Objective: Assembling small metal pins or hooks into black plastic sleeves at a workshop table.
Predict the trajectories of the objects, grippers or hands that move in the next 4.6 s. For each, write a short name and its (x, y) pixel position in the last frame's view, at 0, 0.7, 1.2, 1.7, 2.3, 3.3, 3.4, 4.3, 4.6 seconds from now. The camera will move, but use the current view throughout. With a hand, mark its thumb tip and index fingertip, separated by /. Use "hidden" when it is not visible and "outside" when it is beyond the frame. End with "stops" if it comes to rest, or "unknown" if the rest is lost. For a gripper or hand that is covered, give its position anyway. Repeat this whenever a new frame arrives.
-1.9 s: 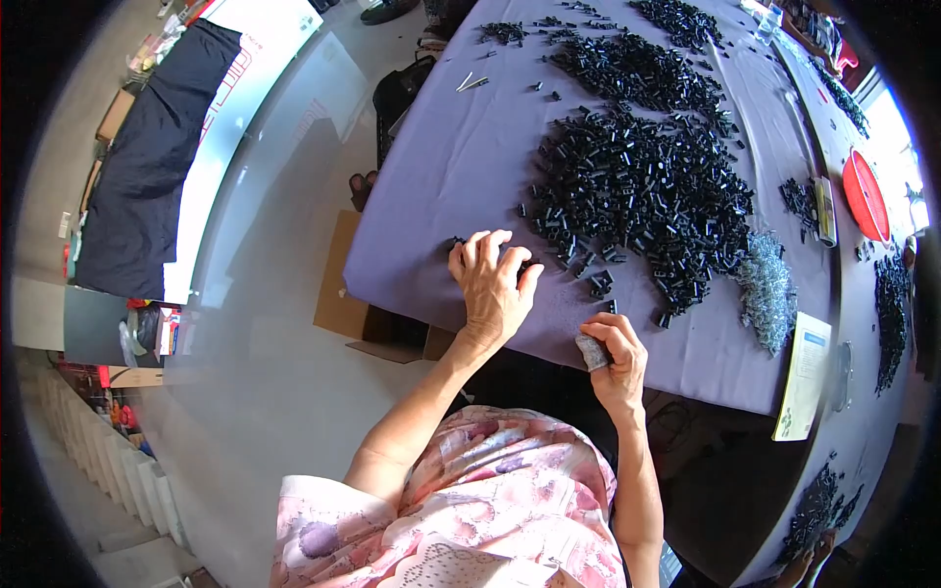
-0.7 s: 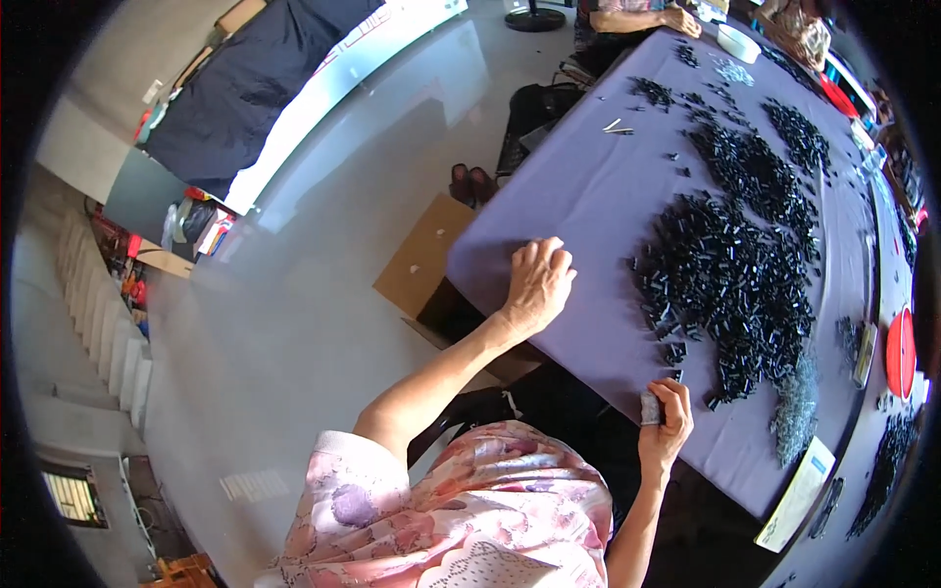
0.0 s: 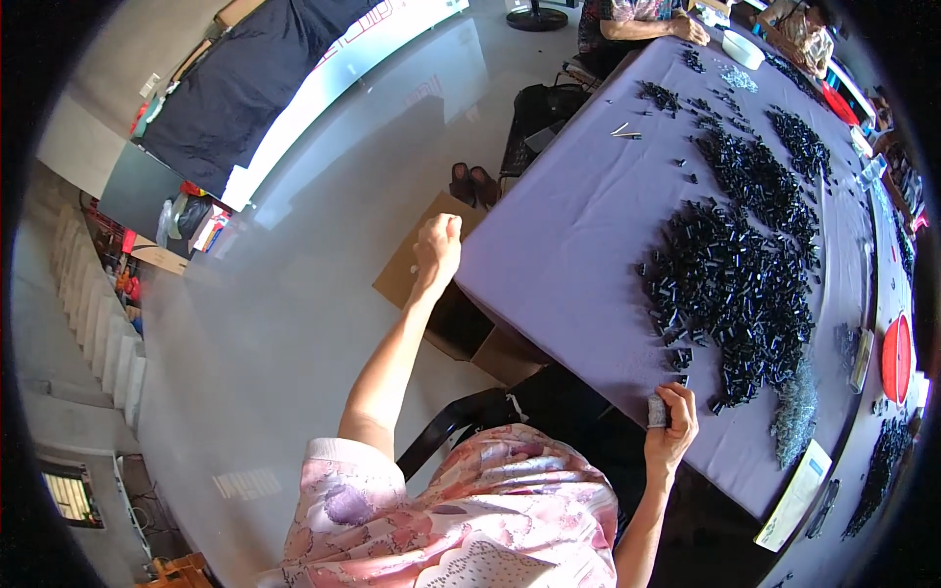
left hand: (457, 220)/(453, 219) (412, 218)/(420, 223) (560, 258)/(564, 260) (612, 317)/(613, 314) (609, 313)/(612, 310) (654, 330)/(653, 327) (656, 332)/(655, 328) (681, 339)/(685, 336) (697, 338)/(701, 331)
right hand: (660, 408)/(662, 391) (644, 406)/(654, 393) (763, 444)/(776, 428) (744, 438)/(762, 416) (741, 464)/(754, 449) (726, 440)/(731, 425) (726, 440)/(731, 426) (718, 439)/(726, 427) (719, 435)/(728, 425)

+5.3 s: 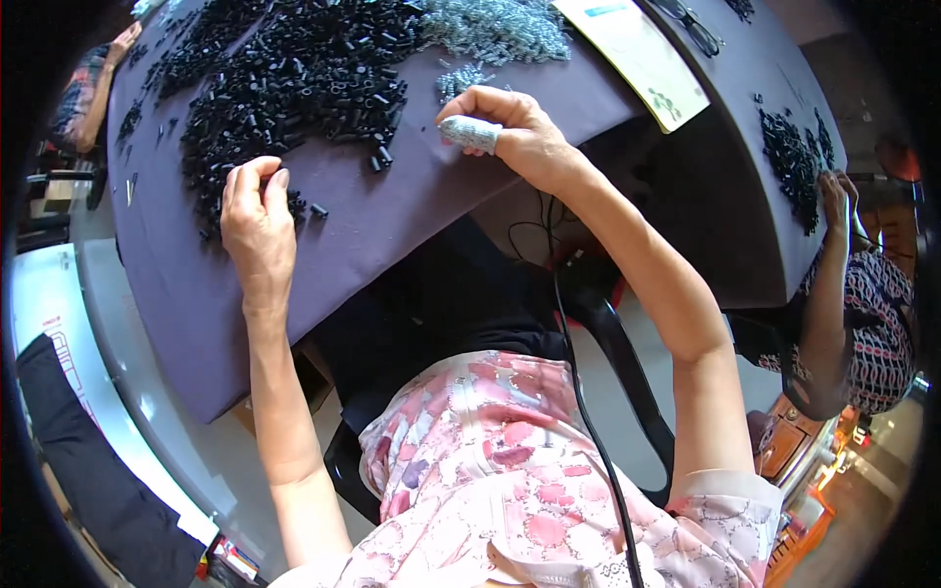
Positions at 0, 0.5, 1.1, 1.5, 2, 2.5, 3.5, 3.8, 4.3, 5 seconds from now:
black plastic sleeve: hidden (324, 180) (356, 181) (363, 185) (375, 193) stops
left hand: (280, 171)/(275, 166) (319, 184)/(322, 164) (352, 190)/(356, 169) (358, 192)/(363, 172) (369, 198)/(374, 178) stops
right hand: (447, 131)/(439, 129) (431, 144)/(423, 140) (422, 148)/(415, 140) (418, 147)/(410, 138) (421, 147)/(413, 137) (425, 149)/(416, 140) (436, 142)/(419, 133) (433, 142)/(419, 133) (428, 144)/(417, 136) (424, 147)/(418, 138)

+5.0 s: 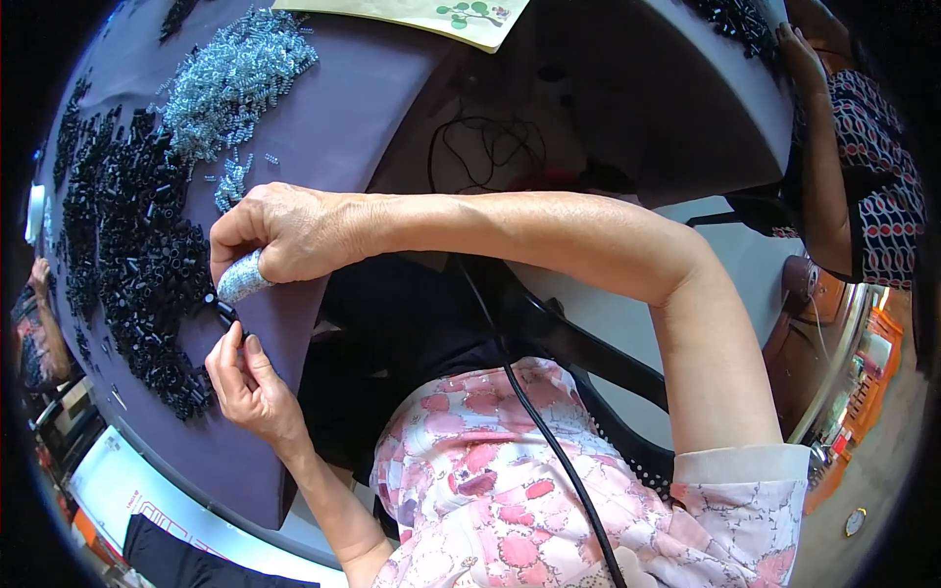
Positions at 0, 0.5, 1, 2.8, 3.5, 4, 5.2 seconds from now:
right hand: (235, 294)/(228, 284) (237, 297)/(230, 290) (247, 296)/(232, 293) (233, 303)/(217, 299) (230, 306)/(219, 298) (232, 305)/(221, 297) (238, 299)/(228, 292)

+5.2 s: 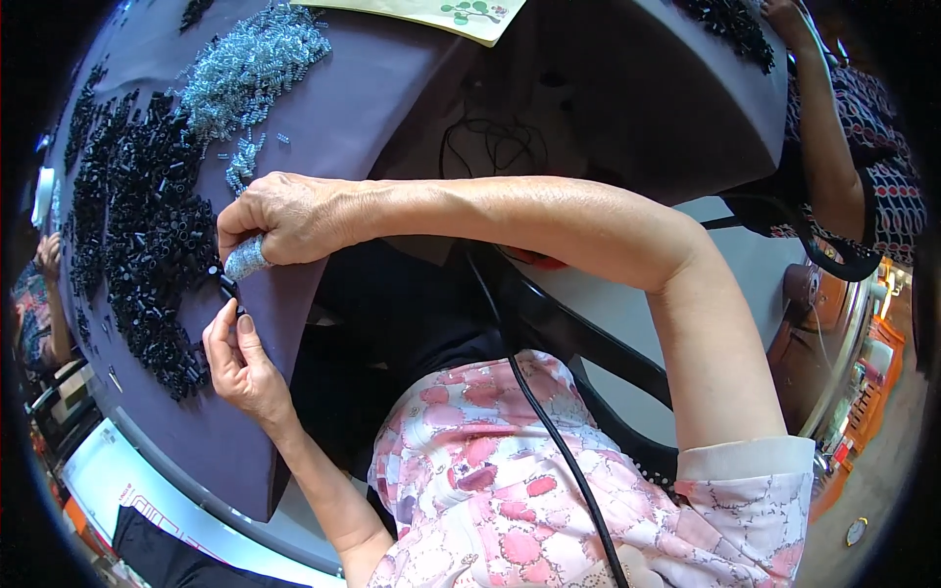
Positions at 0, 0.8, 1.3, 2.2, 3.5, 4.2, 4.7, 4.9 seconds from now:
black plastic sleeve: (241, 310) (240, 316) (236, 313) (237, 339) (262, 346) (248, 323) stops
left hand: (242, 316)/(232, 300) (240, 319)/(232, 305) (236, 319)/(227, 306) (244, 343)/(227, 327) (254, 354)/(256, 345) (237, 328)/(239, 321) stops
right hand: (242, 270)/(232, 264) (244, 270)/(234, 260) (247, 261)/(238, 256) (267, 318)/(244, 318) (293, 336)/(260, 325) (275, 230)/(237, 232) (274, 246)/(238, 244) (279, 249)/(244, 248)

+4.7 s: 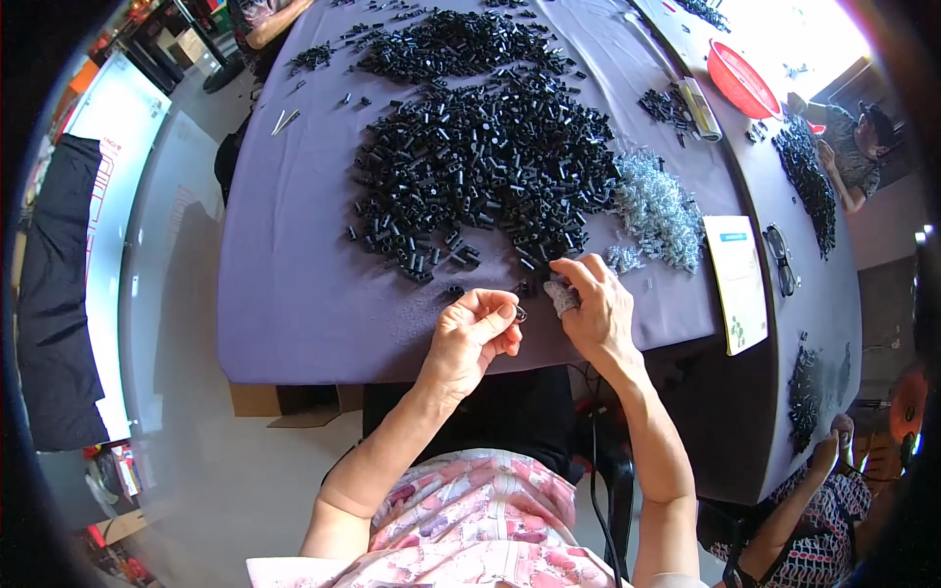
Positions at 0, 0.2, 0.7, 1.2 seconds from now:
right hand: (566, 299)/(561, 271) (570, 306)/(565, 280) (555, 285)/(546, 267) (543, 274)/(527, 252)

